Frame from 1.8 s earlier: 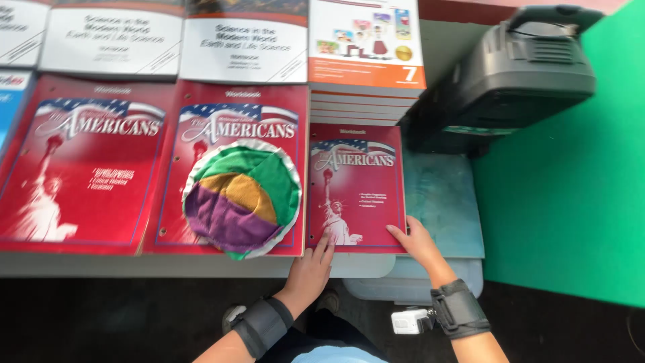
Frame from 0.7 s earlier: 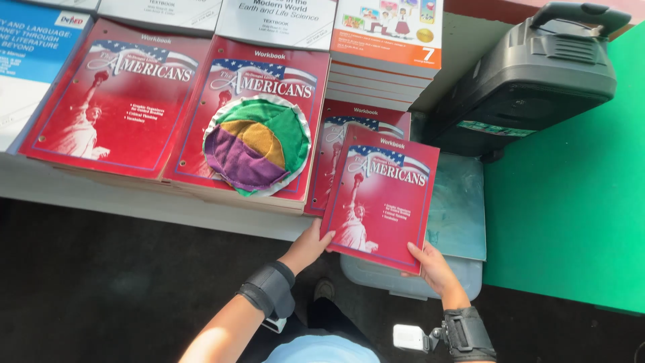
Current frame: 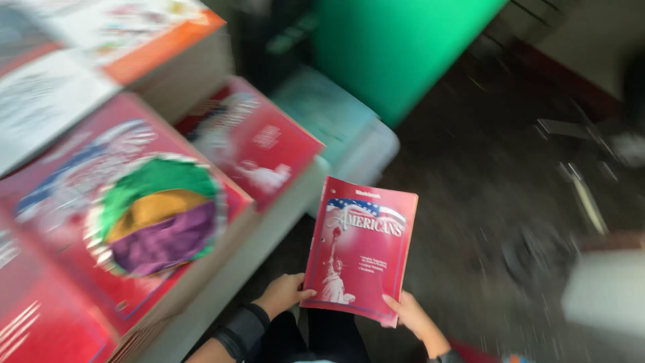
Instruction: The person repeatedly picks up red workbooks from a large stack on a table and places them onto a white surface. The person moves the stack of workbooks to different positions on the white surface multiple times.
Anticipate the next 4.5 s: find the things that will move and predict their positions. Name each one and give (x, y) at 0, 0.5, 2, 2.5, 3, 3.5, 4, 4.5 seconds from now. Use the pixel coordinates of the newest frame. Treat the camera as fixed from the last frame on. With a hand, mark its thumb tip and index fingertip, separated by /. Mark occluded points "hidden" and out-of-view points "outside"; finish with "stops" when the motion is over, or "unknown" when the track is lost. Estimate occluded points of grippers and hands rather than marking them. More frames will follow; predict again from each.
red Americans workbook: (360, 250) outside hidden hidden hidden hidden hidden hidden
bunch of red Americans workbooks: (250, 141) (250, 141) (250, 141) (266, 169) (317, 192) (364, 150) (343, 128) (321, 169)
left hand: (317, 291)/(313, 282) outside (359, 242)/(350, 222) (335, 202)/(312, 168) (375, 221)/(356, 191) (353, 215)/(323, 190) (345, 227)/(335, 202) (358, 246)/(329, 223)
right hand: (384, 296)/(380, 293) outside outside (463, 236)/(462, 224) (374, 177)/(360, 167) (407, 143)/(393, 138) (392, 130)/(378, 121) (374, 159)/(364, 160)

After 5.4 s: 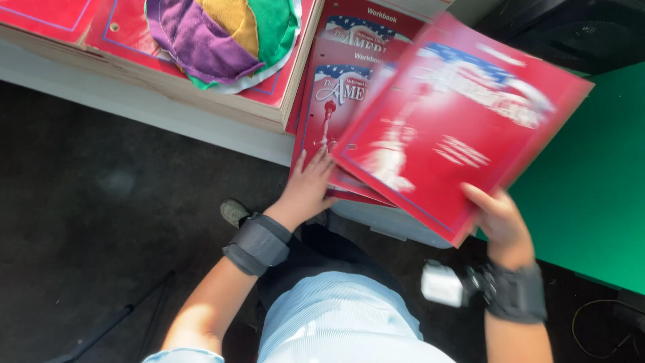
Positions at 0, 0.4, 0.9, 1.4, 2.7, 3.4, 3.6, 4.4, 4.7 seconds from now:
bunch of red Americans workbooks: (459, 131) (375, 142) (339, 163) (332, 244) outside outside outside hidden hidden
bunch of red Americans workbooks: hidden (333, 47) (333, 47) (333, 47) (333, 47) (333, 47) (333, 47) (372, 207) (384, 290)
left hand: (331, 201)/(339, 159) (276, 164)/(273, 156) (296, 183)/(295, 157) (292, 255)/(305, 253) outside outside (285, 331)/(302, 310) (336, 229)/(349, 207) (333, 285)/(348, 258)
right hand: (467, 188)/(458, 174) (399, 186)/(398, 180) (390, 195)/(381, 197) (365, 289)/(377, 276) outside outside outside (341, 345)/(365, 329) (398, 280)/(416, 269)

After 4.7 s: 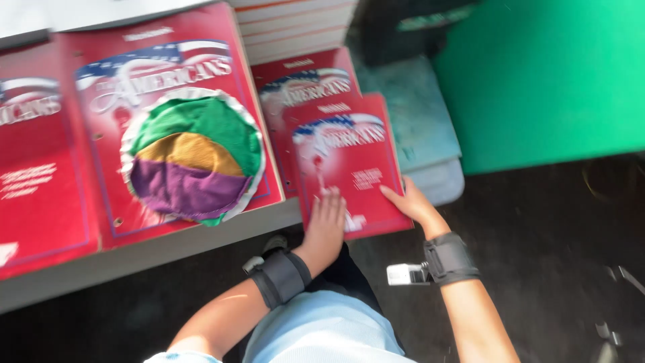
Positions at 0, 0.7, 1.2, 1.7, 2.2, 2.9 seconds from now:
bunch of red Americans workbooks: (348, 167) (517, 170) (360, 163) (465, 207) (451, 151) (380, 178)
left hand: (335, 222)/(334, 195) (328, 180)/(331, 148) (319, 240)/(293, 203) (339, 188)/(332, 138) (355, 240)/(350, 203) (321, 211)/(296, 199)
right hand: (380, 190)/(391, 176) (512, 199)/(509, 190) (385, 163)/(380, 153) (476, 220)/(467, 213) (463, 171)/(451, 161) (391, 210)/(383, 206)

